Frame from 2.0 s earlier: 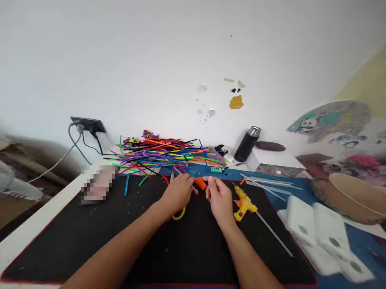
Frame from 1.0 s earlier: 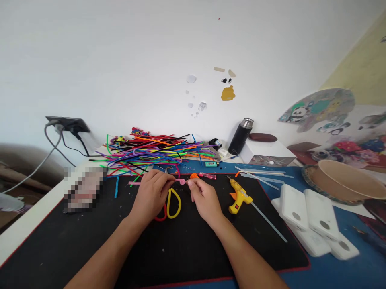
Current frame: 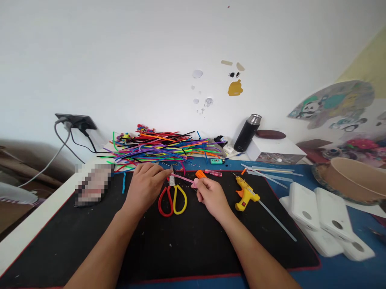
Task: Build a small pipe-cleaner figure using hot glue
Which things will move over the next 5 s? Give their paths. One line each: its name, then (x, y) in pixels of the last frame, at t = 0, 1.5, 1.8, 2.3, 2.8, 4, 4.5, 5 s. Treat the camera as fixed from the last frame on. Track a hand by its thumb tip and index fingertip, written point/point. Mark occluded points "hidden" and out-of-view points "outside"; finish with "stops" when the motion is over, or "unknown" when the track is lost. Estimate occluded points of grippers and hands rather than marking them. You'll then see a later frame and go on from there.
pink pipe cleaner with coiled end: (178, 177) (165, 176) (162, 175) (164, 174) (165, 173) (165, 173) (173, 161) (164, 174)
left hand: (166, 174)/(173, 172) (186, 181)/(187, 180) (183, 178)/(183, 179) (185, 179)/(186, 182) (185, 179)/(183, 185) (186, 181)/(186, 184) (188, 187)/(187, 191) (188, 182)/(187, 184)
right hand: (194, 177)/(193, 190) (192, 179)/(188, 191) (191, 179)/(187, 186) (190, 181)/(189, 189) (189, 182)/(189, 188) (188, 183)/(190, 191) (184, 192)/(186, 197) (187, 184)/(187, 188)

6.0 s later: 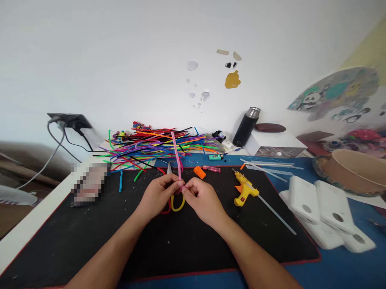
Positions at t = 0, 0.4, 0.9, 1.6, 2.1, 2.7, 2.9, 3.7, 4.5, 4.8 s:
pink pipe cleaner with coiled end: (177, 158) (160, 168) (161, 167) (165, 163) (163, 166) (161, 172) (162, 173) (161, 170) (164, 168) (173, 167)
left hand: (184, 181)/(182, 187) (185, 184)/(183, 184) (182, 177)/(182, 179) (183, 182)/(183, 185) (186, 187)/(184, 186) (185, 182)/(186, 185) (185, 183)/(185, 187) (185, 183)/(184, 186) (184, 184)/(183, 187) (183, 188)/(181, 193)

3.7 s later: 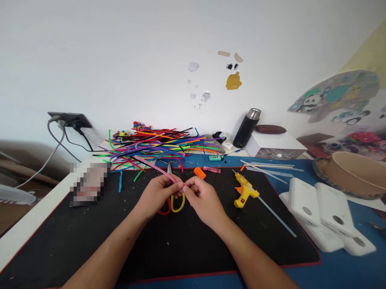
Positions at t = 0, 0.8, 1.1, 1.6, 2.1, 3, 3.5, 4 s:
pink pipe cleaner with coiled end: (161, 170) (164, 168) (173, 168) (163, 171) (163, 174) (169, 176) (164, 175) (164, 176)
left hand: (186, 183)/(184, 187) (184, 185)/(183, 188) (184, 189)/(181, 194) (186, 188)/(183, 187) (186, 184)/(184, 185) (184, 192)/(184, 193) (186, 181)/(184, 185) (187, 183)/(185, 187)
right hand: (184, 187)/(183, 191) (184, 189)/(185, 193) (183, 193)/(185, 197) (183, 188)/(183, 192) (184, 186)/(184, 188) (185, 196)/(185, 198) (185, 184)/(185, 189) (185, 185)/(186, 190)

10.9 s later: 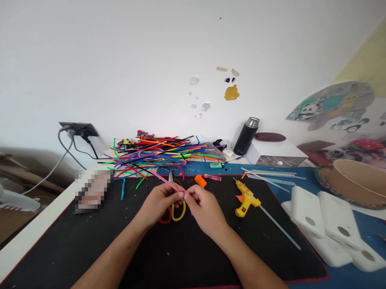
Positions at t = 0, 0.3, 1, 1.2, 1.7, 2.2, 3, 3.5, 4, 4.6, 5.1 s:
pink pipe cleaner with coiled end: (167, 181) (167, 182) (167, 183) (167, 183) (169, 179) (174, 185) (169, 181) (170, 181) (174, 187) (171, 182) (169, 183)

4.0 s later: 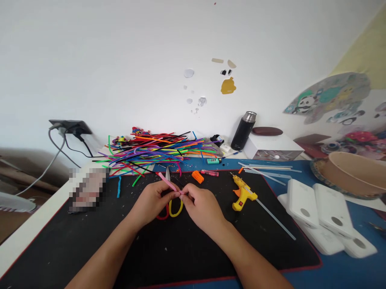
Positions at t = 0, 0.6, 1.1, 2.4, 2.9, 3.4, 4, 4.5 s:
pink pipe cleaner with coiled end: (171, 184) (167, 178) (165, 180) (166, 185) (166, 182) (165, 182) (191, 166) (193, 164)
left hand: (179, 192)/(180, 194) (184, 186)/(183, 191) (183, 187)/(182, 191) (184, 188)/(182, 191) (183, 188)/(182, 191) (182, 187)/(182, 190) (192, 191)/(192, 188) (202, 178)/(195, 181)
right hand: (183, 196)/(181, 198) (182, 188)/(183, 193) (182, 188)/(183, 193) (183, 188)/(183, 193) (183, 191)/(182, 195) (181, 189)/(181, 194) (208, 165)/(208, 174) (211, 163)/(209, 174)

